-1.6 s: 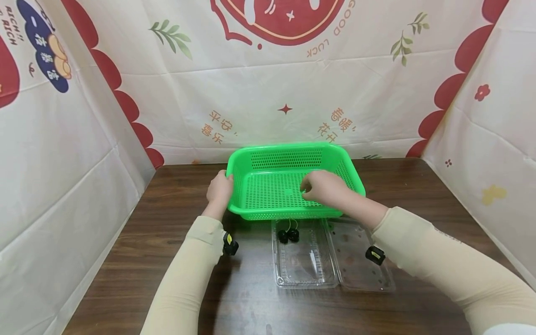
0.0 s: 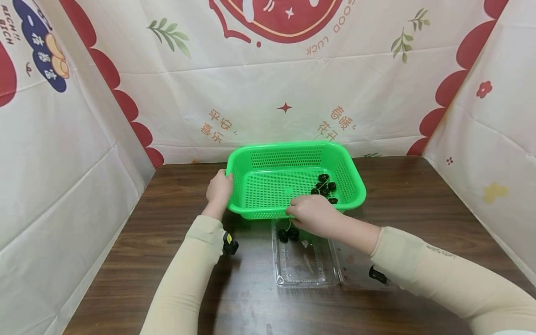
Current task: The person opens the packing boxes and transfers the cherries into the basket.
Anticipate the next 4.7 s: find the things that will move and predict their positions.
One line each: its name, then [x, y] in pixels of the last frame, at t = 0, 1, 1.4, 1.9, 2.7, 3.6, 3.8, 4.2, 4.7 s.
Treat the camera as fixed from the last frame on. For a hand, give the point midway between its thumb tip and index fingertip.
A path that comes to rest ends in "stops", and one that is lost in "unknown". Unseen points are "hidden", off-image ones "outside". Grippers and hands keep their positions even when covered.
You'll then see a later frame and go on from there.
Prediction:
bunch of dark cherries: [288, 234] [288, 235] [288, 235] [288, 235] [291, 236] [293, 236] [293, 233] [292, 222] [304, 198]
right hand: [303, 219] [305, 219] [308, 220] [308, 221] [311, 224] [311, 222] [309, 217] [313, 208] [337, 188]

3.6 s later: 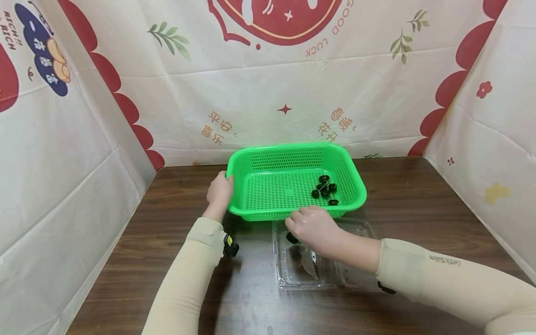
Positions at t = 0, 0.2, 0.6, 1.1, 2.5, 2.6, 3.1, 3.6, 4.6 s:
bunch of dark cherries: [294, 237] [294, 234] [292, 223] [304, 200] [315, 179] [315, 181] [314, 184] [317, 186] [316, 190]
right hand: [311, 223] [309, 219] [314, 210] [337, 190] [335, 179] stops

